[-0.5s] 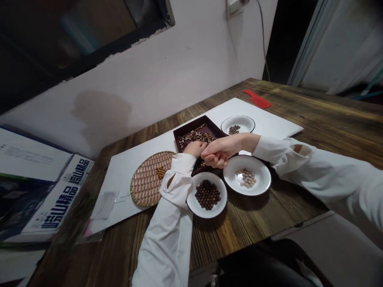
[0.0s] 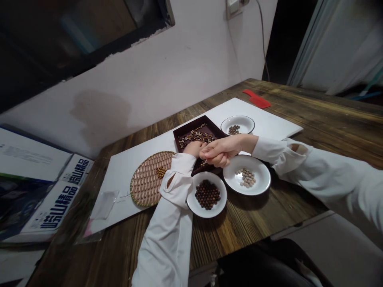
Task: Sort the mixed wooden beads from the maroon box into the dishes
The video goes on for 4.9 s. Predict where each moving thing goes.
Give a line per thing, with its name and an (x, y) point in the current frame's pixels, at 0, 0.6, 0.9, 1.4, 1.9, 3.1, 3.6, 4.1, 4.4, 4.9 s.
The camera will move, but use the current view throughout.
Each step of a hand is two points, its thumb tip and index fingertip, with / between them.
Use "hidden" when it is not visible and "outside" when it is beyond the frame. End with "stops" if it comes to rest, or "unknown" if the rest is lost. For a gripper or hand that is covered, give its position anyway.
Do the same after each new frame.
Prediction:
dark brown wooden bead: (202, 155) (207, 159) (209, 165) (209, 168) (210, 169) hidden hidden hidden hidden hidden
right hand: (206, 158)/(211, 159) (210, 159)/(214, 168) (211, 165)/(213, 170) (210, 166)/(211, 172) (207, 162)/(211, 174) (210, 159)/(201, 166) (205, 154)/(199, 163) (200, 142)/(203, 144) (200, 138)/(205, 140) (200, 143)/(204, 147)

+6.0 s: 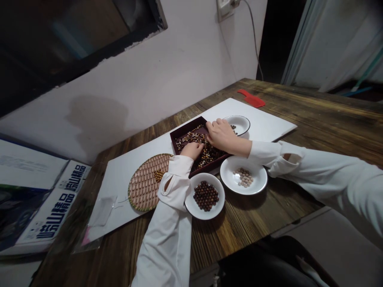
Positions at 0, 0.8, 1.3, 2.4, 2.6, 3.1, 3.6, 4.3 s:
right hand: (208, 134)/(208, 128) (211, 133)/(212, 130) (212, 135)/(214, 129) (212, 137)/(214, 125) (212, 137)/(214, 125) (208, 133)/(206, 131) (199, 177)/(196, 176) (203, 195)/(200, 193)

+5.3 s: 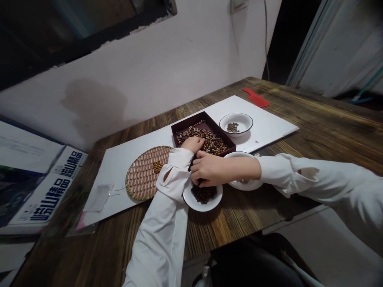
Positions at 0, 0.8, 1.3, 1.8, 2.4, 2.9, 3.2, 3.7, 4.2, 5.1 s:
left hand: (204, 139)/(201, 148) (204, 139)/(202, 147) (204, 139)/(202, 148) (205, 139)/(202, 148) (204, 139)/(201, 148) (204, 139)/(201, 148) (204, 139)/(201, 147) (205, 139)/(202, 148) (204, 139)/(201, 148) (205, 147)/(205, 149)
right hand: (199, 185)/(200, 184) (200, 173)/(197, 175) (200, 174)/(198, 176) (203, 172)/(200, 181) (202, 173)/(200, 181) (202, 173)/(198, 180) (202, 173)/(199, 180) (202, 173)/(199, 180) (203, 172)/(200, 180) (198, 152)/(196, 151)

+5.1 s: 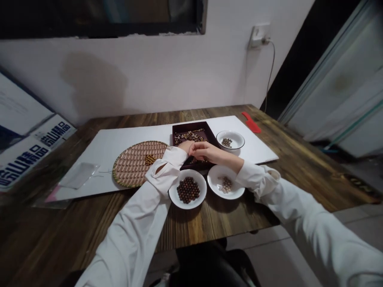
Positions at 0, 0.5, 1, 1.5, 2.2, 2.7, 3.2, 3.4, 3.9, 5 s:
small bunch of wooden beads: hidden hidden hidden hidden hidden hidden hidden (196, 152) (198, 146) (200, 142)
left hand: (199, 153)/(198, 155) (196, 148)/(195, 149) (196, 147)/(196, 149) (195, 146)/(195, 144) (195, 146)/(195, 149) (197, 146)/(196, 148) (197, 147)/(196, 150) (196, 146)/(197, 151) (196, 148)/(198, 150) (200, 147)/(197, 148)
right hand: (193, 155)/(192, 154) (198, 145)/(196, 145) (197, 147)/(194, 144) (197, 152)/(193, 146) (195, 159)/(192, 160) (194, 164)/(193, 168) (192, 152)/(192, 158) (194, 149)/(191, 154) (198, 142)/(196, 141) (200, 138)/(200, 138)

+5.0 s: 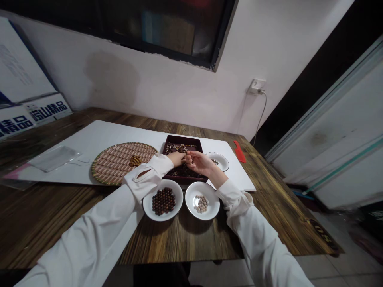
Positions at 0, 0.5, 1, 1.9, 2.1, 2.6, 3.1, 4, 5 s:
left hand: (188, 161)/(185, 162) (187, 161)/(186, 161) (187, 160)/(186, 160) (194, 151)/(192, 158) (193, 151)/(191, 158) (194, 152)/(191, 157) (193, 147)/(187, 160) (193, 153)/(189, 160) unknown
right hand: (189, 153)/(189, 153) (188, 154)/(189, 154) (190, 153)/(191, 152) (194, 154)/(194, 150) (195, 155)/(194, 149) (193, 155)/(192, 148) (191, 152)/(192, 151) (194, 145)/(198, 155) (197, 146)/(202, 154)

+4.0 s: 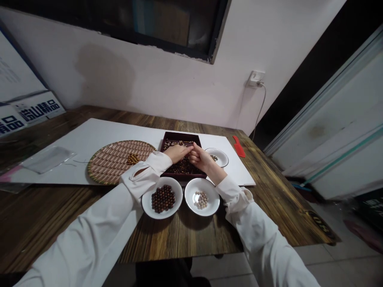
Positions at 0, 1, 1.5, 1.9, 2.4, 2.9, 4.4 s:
right hand: (192, 141)/(196, 151) (196, 142)/(200, 150) (192, 144)/(201, 156) (189, 156)/(201, 166) (189, 159)/(202, 167) (191, 162)/(202, 169) (190, 161)/(199, 168)

